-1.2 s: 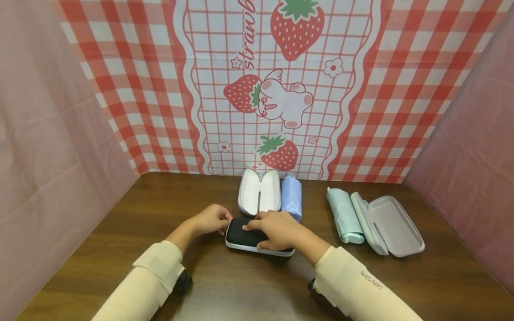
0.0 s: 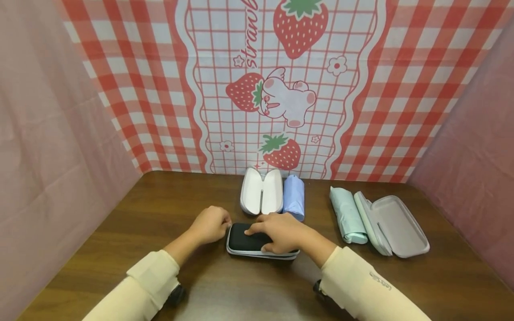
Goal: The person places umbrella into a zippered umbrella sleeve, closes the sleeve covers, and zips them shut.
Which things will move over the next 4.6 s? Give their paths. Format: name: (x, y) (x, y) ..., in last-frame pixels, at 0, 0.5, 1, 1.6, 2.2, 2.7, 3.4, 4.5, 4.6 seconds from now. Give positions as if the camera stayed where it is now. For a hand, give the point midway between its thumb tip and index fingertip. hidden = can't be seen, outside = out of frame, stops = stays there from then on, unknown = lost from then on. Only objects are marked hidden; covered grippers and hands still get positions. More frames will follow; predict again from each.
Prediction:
black zippered umbrella case: (262, 241) (263, 241) (262, 240) (261, 241) (260, 242) (257, 248) (256, 247) (252, 249) (252, 249)
left hand: (234, 225) (240, 223) (229, 230) (228, 232) (235, 242) (234, 233) (239, 224) (236, 244) (236, 244)
right hand: (259, 241) (259, 242) (258, 239) (256, 237) (254, 235) (257, 238) (256, 253) (250, 253) (249, 254)

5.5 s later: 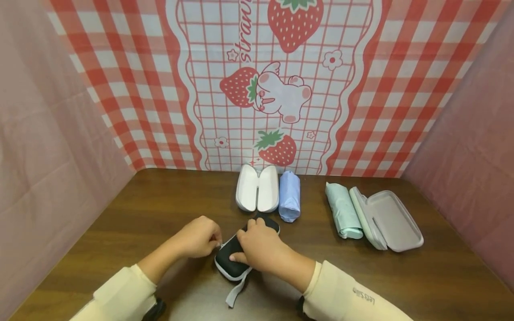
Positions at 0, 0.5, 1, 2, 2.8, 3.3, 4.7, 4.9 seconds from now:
black zippered umbrella case: (246, 246) (245, 237) (246, 236) (248, 232) (248, 233) (249, 233) (242, 235) (240, 235)
left hand: (223, 243) (229, 222) (225, 223) (215, 240) (221, 243) (221, 234) (272, 245) (269, 245)
right hand: (241, 246) (248, 235) (249, 234) (247, 229) (247, 230) (269, 234) (279, 230) (282, 229)

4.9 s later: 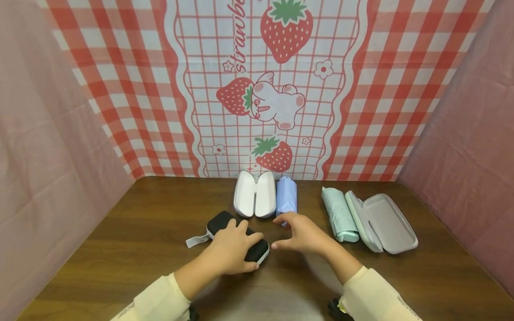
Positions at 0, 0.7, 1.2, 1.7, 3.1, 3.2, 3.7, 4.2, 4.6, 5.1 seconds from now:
black zippered umbrella case: (238, 239) (221, 238) (212, 238) stops
light blue zippered umbrella case with white lining: (255, 194) (255, 194) (255, 194) (255, 194) (255, 194) (255, 194) (255, 195) (257, 198) (257, 200) (262, 207)
left hand: (266, 249) (239, 251) (236, 233) (242, 201) (241, 184) (242, 186) (241, 192) (243, 195) (244, 195) (252, 196)
right hand: (278, 233) (283, 228) (291, 217) (299, 202) (294, 192) (291, 193) (296, 195) (293, 199) stops

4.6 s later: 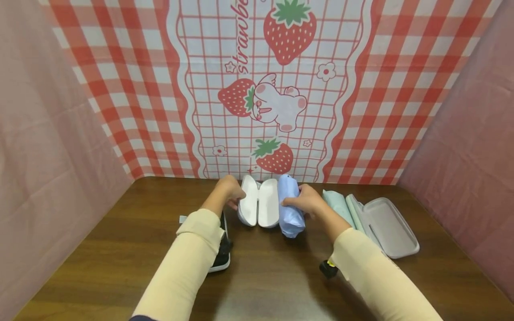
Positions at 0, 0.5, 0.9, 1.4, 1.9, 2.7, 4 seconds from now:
light blue zippered umbrella case with white lining: (258, 202) (262, 209) (267, 212) (269, 213) (268, 212) (264, 217) (269, 221)
folded blue umbrella: (290, 206) (291, 208) (290, 213) (283, 215) (280, 214) (276, 220) (276, 224)
left hand: (244, 197) (253, 198) (258, 198) (264, 198) (259, 199) (257, 199) (278, 210)

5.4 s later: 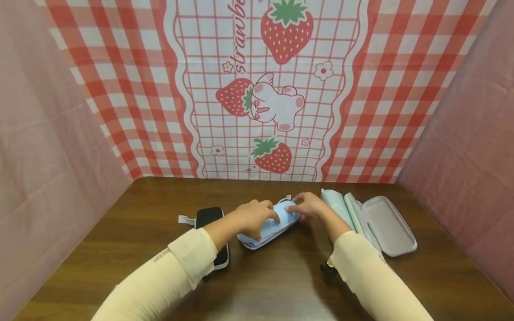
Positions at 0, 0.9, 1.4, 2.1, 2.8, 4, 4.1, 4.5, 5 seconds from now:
left hand: (276, 231) (268, 229) (264, 224) (265, 226) (260, 224) (263, 224) (263, 227) (264, 224) (268, 231)
right hand: (294, 206) (280, 214) (282, 216) (283, 221) (275, 221) (273, 226) (274, 228) (275, 230) (278, 221)

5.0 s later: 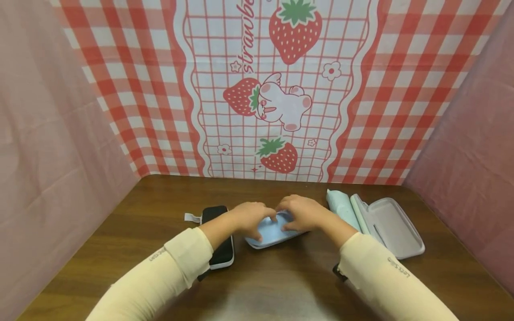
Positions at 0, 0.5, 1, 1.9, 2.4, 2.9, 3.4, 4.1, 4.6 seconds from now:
left hand: (273, 231) (275, 236) (274, 238) (272, 216) (278, 214) (288, 217) (288, 220) (273, 220) (257, 217)
right hand: (283, 221) (292, 221) (301, 225) (303, 226) (300, 227) (298, 232) (297, 233) (299, 234) (302, 233)

